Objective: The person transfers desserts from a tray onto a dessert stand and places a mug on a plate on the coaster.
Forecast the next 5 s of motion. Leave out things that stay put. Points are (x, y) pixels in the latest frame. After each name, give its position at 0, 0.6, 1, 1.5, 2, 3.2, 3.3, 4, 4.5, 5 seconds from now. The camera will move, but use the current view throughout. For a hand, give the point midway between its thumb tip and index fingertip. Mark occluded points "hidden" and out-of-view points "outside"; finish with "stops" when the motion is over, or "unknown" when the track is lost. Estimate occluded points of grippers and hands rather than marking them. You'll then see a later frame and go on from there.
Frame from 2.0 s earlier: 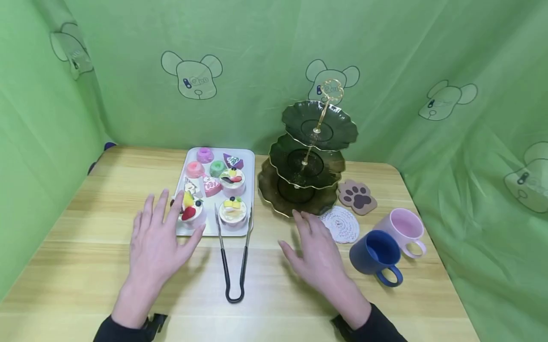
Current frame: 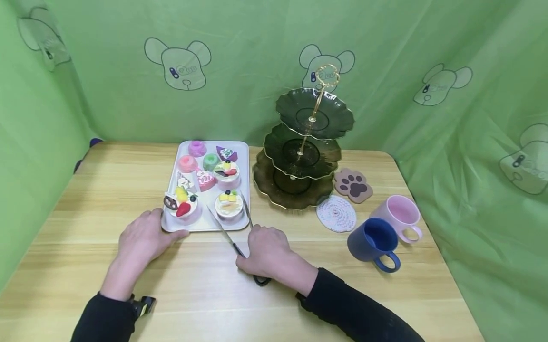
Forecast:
metal tongs with black handle: (245, 238) (255, 235) (257, 232) (259, 229) (274, 229) (326, 200) (327, 199) (329, 195) (331, 195) (343, 218)
round cake with yellow fruit topping: (229, 205) (229, 205) (229, 205) (229, 206) (243, 204) (313, 180) stops
right hand: (251, 252) (258, 239) (260, 235) (262, 233) (274, 228) (332, 209) (332, 210) (333, 204) (335, 208) (346, 220)

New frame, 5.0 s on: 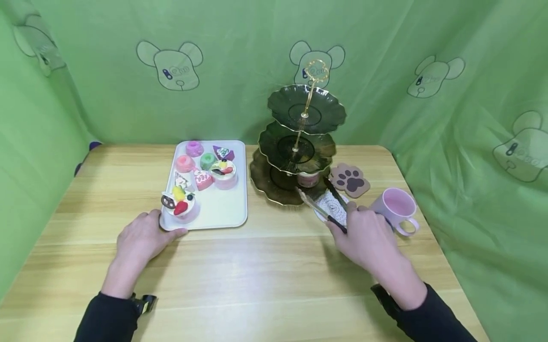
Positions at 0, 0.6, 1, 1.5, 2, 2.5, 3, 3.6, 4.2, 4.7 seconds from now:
metal tongs with black handle: (337, 212) (279, 212) (259, 199) (247, 192) (246, 191) (251, 194) (273, 203) (297, 201) (295, 191) (294, 188)
round cake with mixed fruit topping: (223, 174) (223, 174) (223, 174) (223, 174) (223, 173) (226, 174) (247, 178) (275, 176) (277, 172) (278, 172)
right hand: (341, 214) (282, 212) (264, 198) (253, 194) (250, 196) (256, 199) (276, 204) (299, 206) (300, 201) (296, 200)

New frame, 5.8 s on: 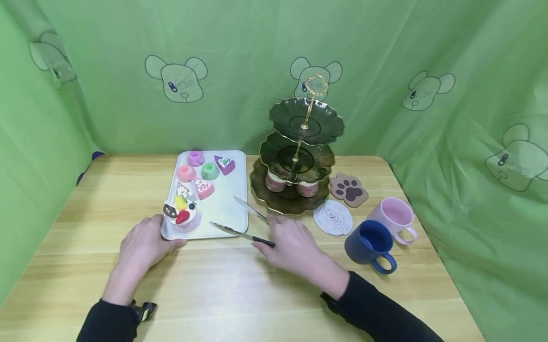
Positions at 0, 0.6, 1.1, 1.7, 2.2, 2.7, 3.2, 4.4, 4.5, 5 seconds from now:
metal tongs with black handle: (260, 230) (223, 226) (217, 226) (228, 226) (278, 219) (306, 220) (318, 214) (321, 212) (323, 215) (295, 220)
round cake with strawberry and chocolate: (182, 215) (182, 215) (180, 212) (193, 206) (244, 192) (276, 194) (291, 192) stops
right hand: (263, 230) (226, 227) (221, 227) (232, 229) (280, 223) (308, 225) (320, 224) (325, 218) (326, 220) (296, 220)

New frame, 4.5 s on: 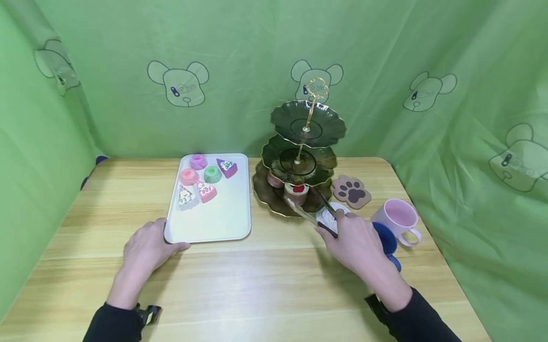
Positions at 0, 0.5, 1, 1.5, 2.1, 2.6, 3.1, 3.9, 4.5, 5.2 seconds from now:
metal tongs with black handle: (325, 217) (297, 222) (261, 204) (247, 186) (243, 178) (245, 180) (250, 188) (296, 191) (342, 194) (344, 178)
purple cake slice: (227, 167) (227, 167) (227, 167) (227, 167) (227, 164) (228, 166) (225, 170) (260, 160) (308, 164) (318, 155)
right hand: (329, 222) (299, 222) (266, 203) (254, 192) (249, 188) (249, 190) (255, 197) (298, 194) (346, 201) (351, 190)

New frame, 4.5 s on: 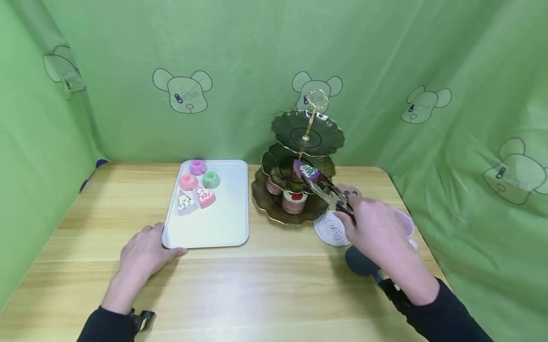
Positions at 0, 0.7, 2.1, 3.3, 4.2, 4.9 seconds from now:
metal tongs with black handle: (340, 201) (343, 186) (346, 198) (242, 219) (229, 212) (250, 213)
purple cake slice: (307, 171) (317, 163) (311, 161) stops
pink cake slice: (205, 197) (205, 197) (205, 197) (205, 197) (203, 192) (218, 192)
right hand: (344, 208) (349, 198) (350, 203) (247, 221) (234, 217) (254, 217)

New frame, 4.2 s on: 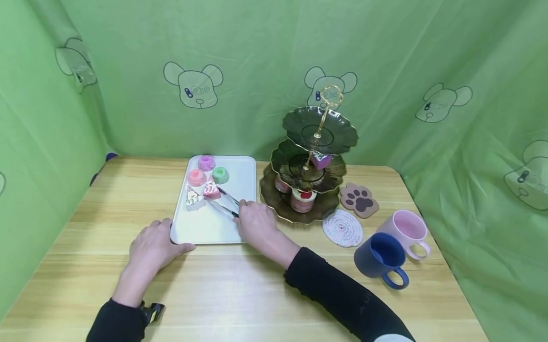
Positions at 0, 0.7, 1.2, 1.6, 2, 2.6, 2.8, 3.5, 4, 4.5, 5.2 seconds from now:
metal tongs with black handle: (237, 209) (259, 211) (286, 202) (312, 188) (320, 184) (318, 182) (319, 181) (317, 191) (265, 207) (235, 215) (217, 215)
pink cake slice: (211, 189) (227, 189) (251, 171) (280, 154) (292, 156) stops
right hand: (242, 215) (263, 215) (288, 206) (314, 191) (323, 188) (323, 191) (323, 192) (321, 193) (270, 206) (239, 218) (224, 220)

